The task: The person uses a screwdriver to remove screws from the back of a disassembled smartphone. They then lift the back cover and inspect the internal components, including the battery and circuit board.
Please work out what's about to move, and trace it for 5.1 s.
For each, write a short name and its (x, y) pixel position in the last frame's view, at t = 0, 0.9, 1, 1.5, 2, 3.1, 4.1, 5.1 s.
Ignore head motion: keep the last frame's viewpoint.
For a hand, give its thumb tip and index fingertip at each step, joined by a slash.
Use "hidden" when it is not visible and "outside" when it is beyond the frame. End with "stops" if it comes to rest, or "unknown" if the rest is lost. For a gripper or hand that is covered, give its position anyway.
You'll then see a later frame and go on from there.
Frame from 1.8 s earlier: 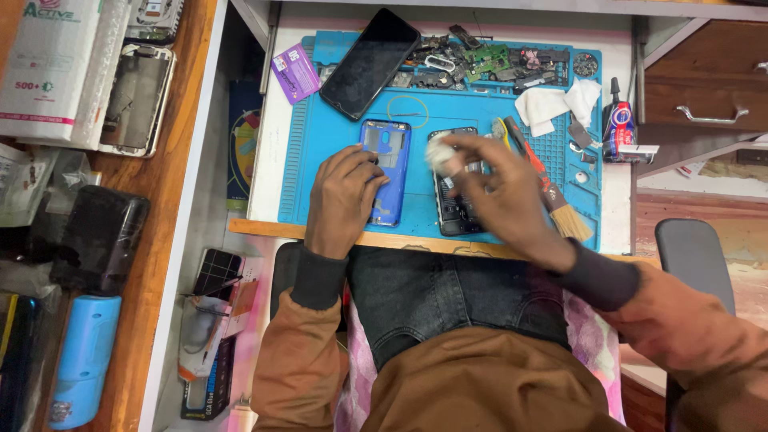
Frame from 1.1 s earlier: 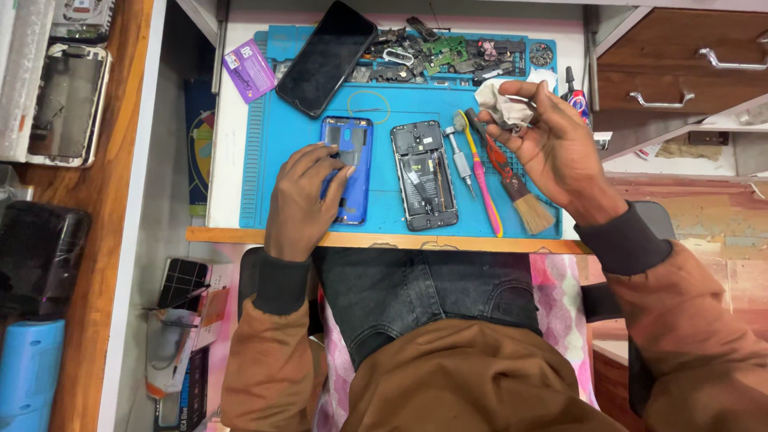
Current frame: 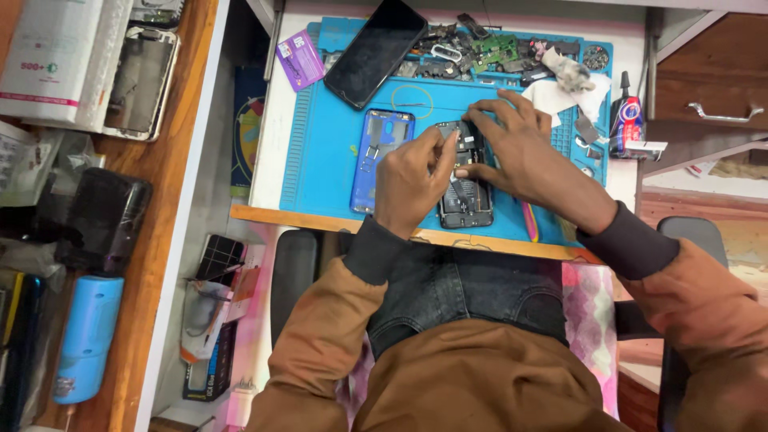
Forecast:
grey precision screwdriver: (500, 150) (500, 150) (500, 150) (514, 148) (514, 146) (501, 79) (482, 98) (482, 98)
left hand: (455, 141)/(441, 152) (458, 151)/(441, 113) (459, 152)/(445, 114) (467, 168)/(440, 111) (470, 173)/(455, 122) (466, 175)/(455, 129) (466, 175)/(457, 126) (467, 173)/(460, 124)
right hand: (462, 175)/(469, 118) (494, 171)/(498, 144) (495, 180)/(502, 148) (510, 161)/(527, 135) (535, 156)/(541, 133) (485, 79)/(506, 12) (470, 98)/(472, 71) (482, 100)/(471, 68)

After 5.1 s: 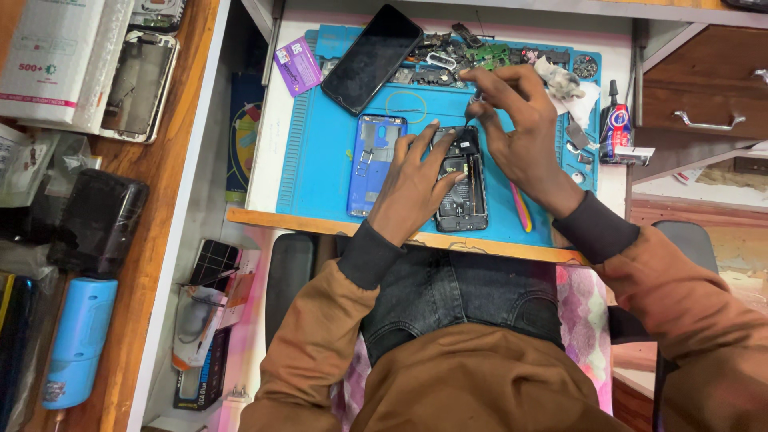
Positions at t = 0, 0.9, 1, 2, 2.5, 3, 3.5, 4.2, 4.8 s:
left hand: (462, 179)/(454, 130) (462, 179)/(453, 132) (463, 179)/(453, 132) (462, 179)/(452, 133) (462, 179)/(452, 133) (462, 179)/(451, 133) (463, 178)/(453, 132) (444, 155)/(441, 145) (442, 164)/(440, 149)
right hand: (476, 107)/(465, 75) (500, 101)/(478, 55) (491, 104)/(479, 54) (503, 96)/(486, 52) (494, 105)/(484, 56) (499, 103)/(482, 58) (503, 109)/(482, 58) (476, 115)/(497, 55) (490, 91)/(505, 33)

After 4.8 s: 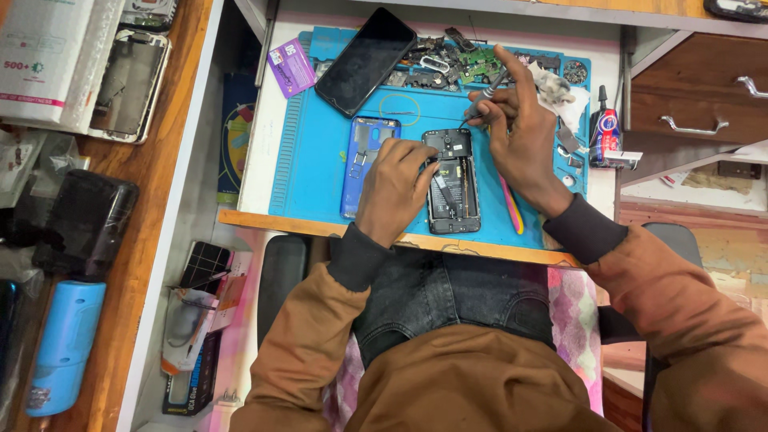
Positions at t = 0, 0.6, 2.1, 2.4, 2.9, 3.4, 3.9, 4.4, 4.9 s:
right hand: (483, 95)/(497, 37) (482, 96)/(495, 41) (481, 97)/(505, 36) (485, 98)/(499, 39) (475, 104)/(484, 55) (501, 98)/(483, 70) (503, 97)/(489, 60) (491, 107)/(488, 61) (509, 109)/(493, 57)

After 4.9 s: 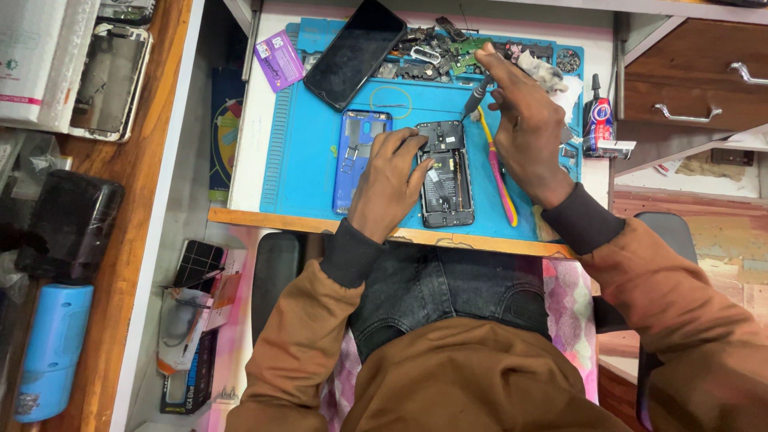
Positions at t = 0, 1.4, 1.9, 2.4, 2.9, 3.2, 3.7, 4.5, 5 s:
grey precision screwdriver: (475, 97) (470, 105) (469, 100) (459, 108) (448, 117) (458, 114) (452, 122) stops
left hand: (430, 162)/(424, 139) (429, 154)/(425, 148) (372, 154)/(370, 147) (372, 168)/(362, 170) (371, 170)/(354, 173) (368, 167)/(354, 169) (350, 130)/(345, 127) (390, 176)/(387, 158) (369, 145)/(369, 139)
right hand: (502, 100)/(484, 47) (466, 114)/(496, 51) (462, 115)/(475, 58) (449, 124)/(457, 72) (460, 115)/(449, 94) (463, 121)/(461, 84) (481, 114)/(450, 82) (464, 123)/(445, 82) (469, 124)/(443, 87)

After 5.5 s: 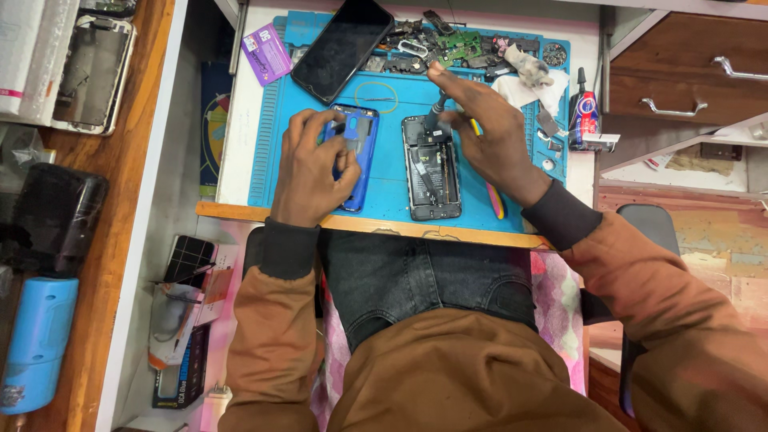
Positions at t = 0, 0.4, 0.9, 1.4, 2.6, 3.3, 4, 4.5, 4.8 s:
grey precision screwdriver: (436, 110) (435, 106) (443, 99) (447, 95) (431, 106) (422, 111) (411, 130) (416, 123) (419, 118)
thin metal pin: (374, 100) (374, 100) hidden hidden hidden hidden (346, 150) (350, 154) hidden
left hand: (349, 159)/(338, 163) (345, 140)/(334, 150) (378, 94)/(373, 76) (376, 85)/(375, 83) (363, 152)/(351, 148) (353, 158)/(342, 153) (363, 157)/(343, 157) (346, 140)/(334, 148) (345, 139)/(333, 145)
right hand: (453, 118)/(433, 72) (433, 121)/(431, 70) (432, 99)/(459, 29) (430, 95)/(459, 24) (425, 114)/(444, 52) (416, 129)/(417, 75) (422, 126)/(393, 104) (440, 115)/(406, 84) (442, 118)/(409, 84)

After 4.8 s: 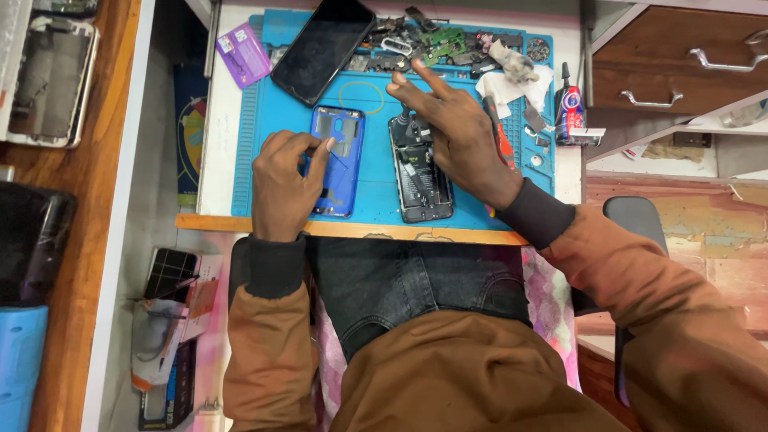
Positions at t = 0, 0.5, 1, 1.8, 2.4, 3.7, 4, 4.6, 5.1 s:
grey precision screwdriver: (406, 118) (400, 120) (394, 122) (404, 87) (393, 92) (394, 97) (403, 95) (406, 90) (381, 115)
left hand: (330, 141)/(318, 148) (368, 158)/(359, 153) (383, 164)/(372, 156) (347, 163)/(332, 159) (347, 161)/(330, 160) (340, 150)/(322, 165) (338, 149)/(324, 163) (349, 153)/(338, 153) (368, 160)/(357, 157)
right hand: (428, 117)/(394, 84) (433, 128)/(395, 94) (394, 131)/(407, 64) (399, 99)/(401, 40) (382, 101)/(379, 64) (408, 103)/(381, 60) (422, 104)/(401, 56) (402, 105)/(403, 41) (377, 130)/(390, 52)

